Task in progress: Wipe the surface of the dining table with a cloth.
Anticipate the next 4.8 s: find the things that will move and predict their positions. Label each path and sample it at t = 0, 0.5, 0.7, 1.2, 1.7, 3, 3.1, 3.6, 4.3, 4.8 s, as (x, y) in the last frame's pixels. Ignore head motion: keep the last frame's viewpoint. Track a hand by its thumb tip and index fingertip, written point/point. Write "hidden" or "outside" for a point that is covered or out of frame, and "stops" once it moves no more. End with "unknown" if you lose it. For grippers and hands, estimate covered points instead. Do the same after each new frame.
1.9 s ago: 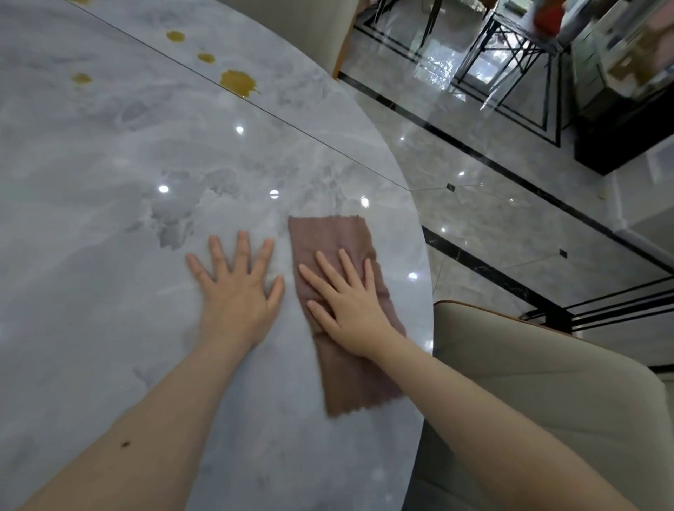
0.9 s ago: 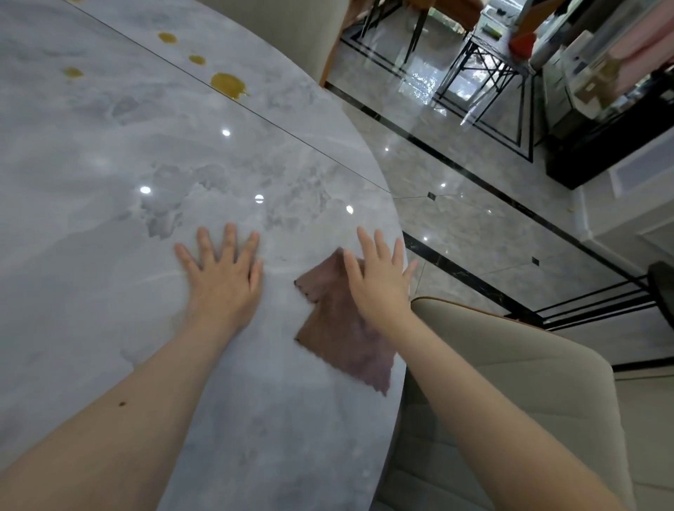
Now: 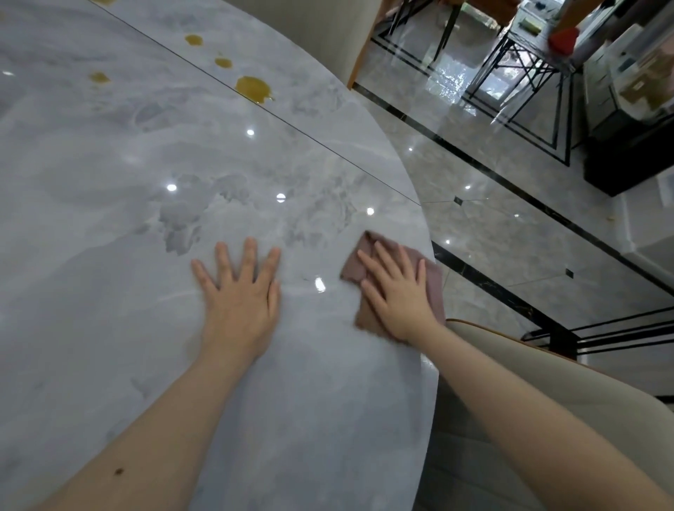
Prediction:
brown cleaning cloth: (392, 287) (355, 408) (375, 484) outside outside (643, 209) (617, 196) (476, 142) (336, 40) (297, 95)
left hand: (274, 282)/(268, 254) (271, 297)/(266, 274) (284, 385)/(295, 368) outside outside (607, 203)/(622, 219) (581, 194)/(589, 210) (441, 153)/(457, 160) (310, 77)/(303, 80) (251, 104)/(220, 115)
right hand: (364, 279)/(361, 250) (324, 399)/(313, 363) (370, 451)/(350, 437) outside outside (673, 169)/(644, 179) (649, 153)/(623, 165) (498, 95)/(466, 115) (327, 0)/(310, 18) (303, 98)/(276, 91)

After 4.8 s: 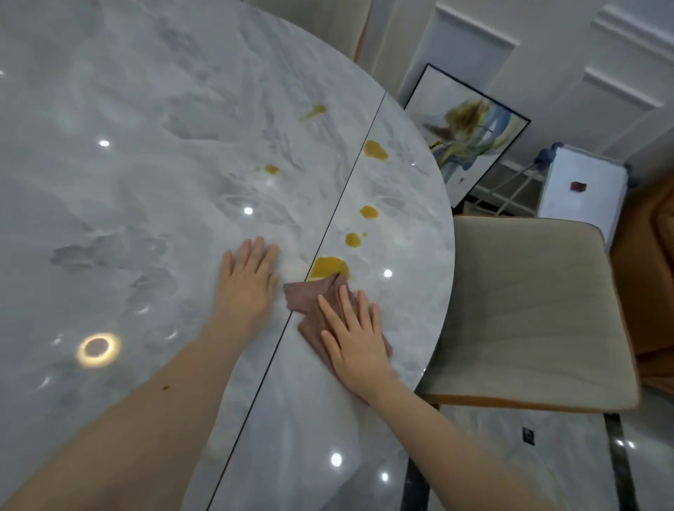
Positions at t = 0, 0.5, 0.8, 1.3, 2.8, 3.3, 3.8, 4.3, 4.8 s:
brown cleaning cloth: (332, 319) (312, 277) (355, 284) (372, 279) (296, 302) (289, 312) (276, 298) (205, 243) (284, 254)
left hand: (277, 272)/(271, 252) (270, 270)/(267, 250) (271, 268)/(268, 244) (270, 268)/(261, 243) (231, 270)/(214, 243) (217, 268)/(212, 245) (209, 261)/(193, 235) (160, 252)/(143, 229) (187, 278)/(172, 259)
right hand: (327, 328)/(324, 295) (304, 282)/(296, 256) (346, 283)/(343, 257) (358, 278)/(365, 250) (281, 316)/(279, 279) (275, 325)/(273, 288) (261, 314)/(258, 277) (186, 254)/(190, 221) (259, 261)/(270, 232)

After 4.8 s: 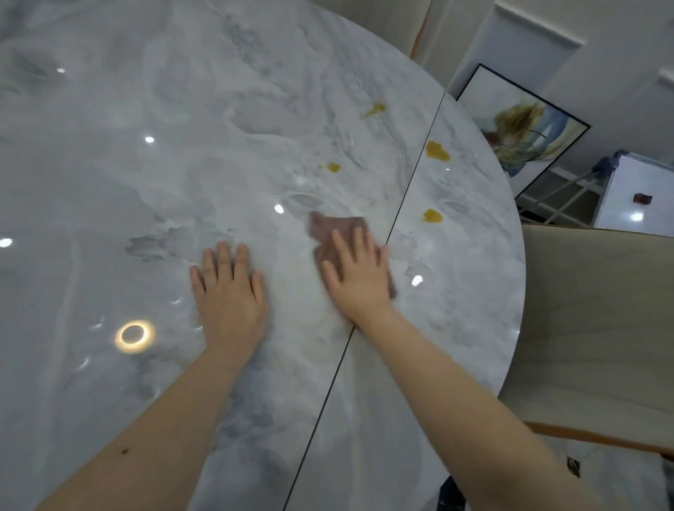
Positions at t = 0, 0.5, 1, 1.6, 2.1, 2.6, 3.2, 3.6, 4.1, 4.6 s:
brown cleaning cloth: (350, 256) (339, 235) (384, 188) (373, 212) (434, 203) (448, 208) (479, 214) (445, 154) (442, 149) (446, 161)
left hand: (254, 275)/(238, 254) (284, 194)/(273, 173) (297, 174)/(284, 156) (310, 177)/(301, 161) (379, 193)/(372, 177) (374, 193)/(373, 174) (381, 177)/(377, 161) (385, 148)/(373, 137) stops
right hand: (325, 262)/(335, 232) (319, 239)/(311, 214) (365, 180)/(366, 162) (354, 208)/(349, 187) (415, 196)/(414, 178) (429, 197)/(429, 182) (462, 203)/(463, 184) (429, 146)/(429, 132) (427, 142)/(424, 128) (428, 156)/(425, 141)

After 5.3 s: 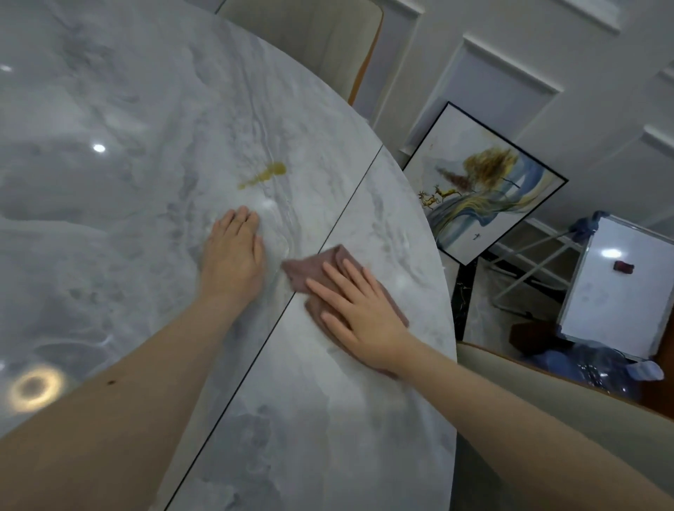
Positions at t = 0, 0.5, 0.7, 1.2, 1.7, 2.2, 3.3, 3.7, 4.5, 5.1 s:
brown cleaning cloth: (342, 298) (331, 175) (269, 161) (312, 156) (307, 228) (184, 260) outside outside hidden hidden
left hand: (255, 234)/(248, 215) (197, 192)/(184, 175) (193, 194)/(183, 173) (192, 194)/(182, 168) (179, 186)/(175, 167) (87, 235)/(95, 201) outside outside unknown
right hand: (325, 310)/(312, 278) (309, 161)/(317, 145) (242, 156)/(241, 136) (290, 146)/(290, 129) (293, 242)/(279, 219) (145, 288)/(123, 259) outside outside unknown

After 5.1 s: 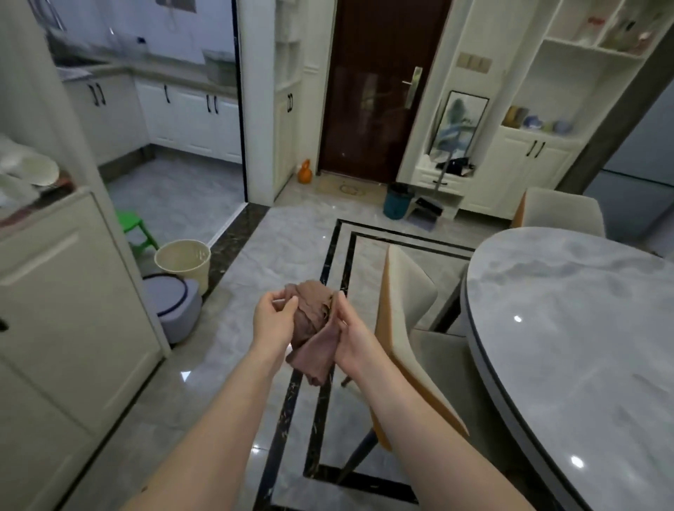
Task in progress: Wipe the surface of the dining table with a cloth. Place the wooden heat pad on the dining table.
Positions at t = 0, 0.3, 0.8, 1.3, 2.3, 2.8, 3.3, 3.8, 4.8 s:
brown cleaning cloth: (313, 330) (283, 265) (277, 201) (314, 172) (421, 139) (475, 139) (501, 143) (540, 142) (579, 132)
left hand: (293, 297)/(291, 293) (264, 236)/(259, 234) (272, 183)/(269, 195) (307, 159)/(305, 157) (416, 132)/(415, 137) (469, 133)/(469, 135) (495, 139)/(501, 136) (534, 136)/(535, 137) (572, 127)/(574, 127)
right hand: (335, 296)/(313, 302) (295, 253)/(292, 249) (286, 190)/(273, 192) (328, 168)/(317, 169) (424, 138)/(423, 137) (481, 137)/(482, 136) (503, 142)/(508, 141) (545, 141)/(542, 139) (584, 131)/(586, 128)

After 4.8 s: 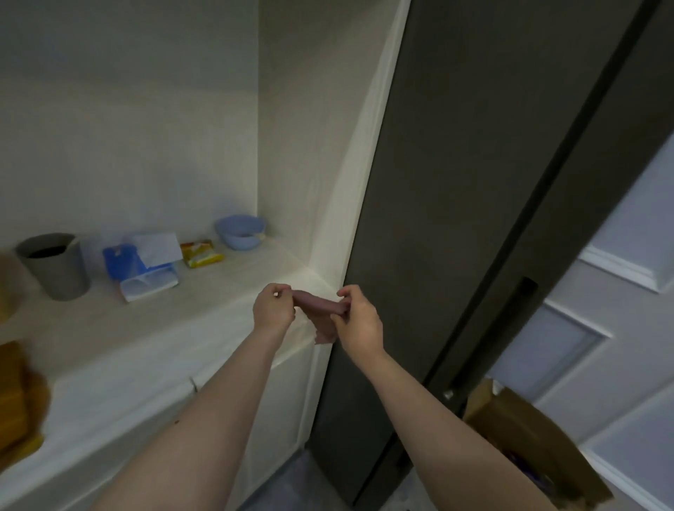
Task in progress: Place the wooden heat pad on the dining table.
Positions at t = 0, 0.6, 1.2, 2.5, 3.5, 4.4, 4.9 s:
brown cleaning cloth: (320, 313) (297, 277) (302, 276) (302, 276) (302, 276) hidden hidden
stack of wooden heat pads: (17, 404) (17, 404) (17, 404) outside (4, 452) hidden hidden
left hand: (285, 292)/(291, 291) (282, 274)/(271, 259) (208, 283)/(210, 278) outside outside unknown
right hand: (337, 316)/(338, 297) (318, 299)/(306, 296) (249, 282)/(233, 277) (1, 388)/(5, 385) (25, 405)/(32, 400) unknown

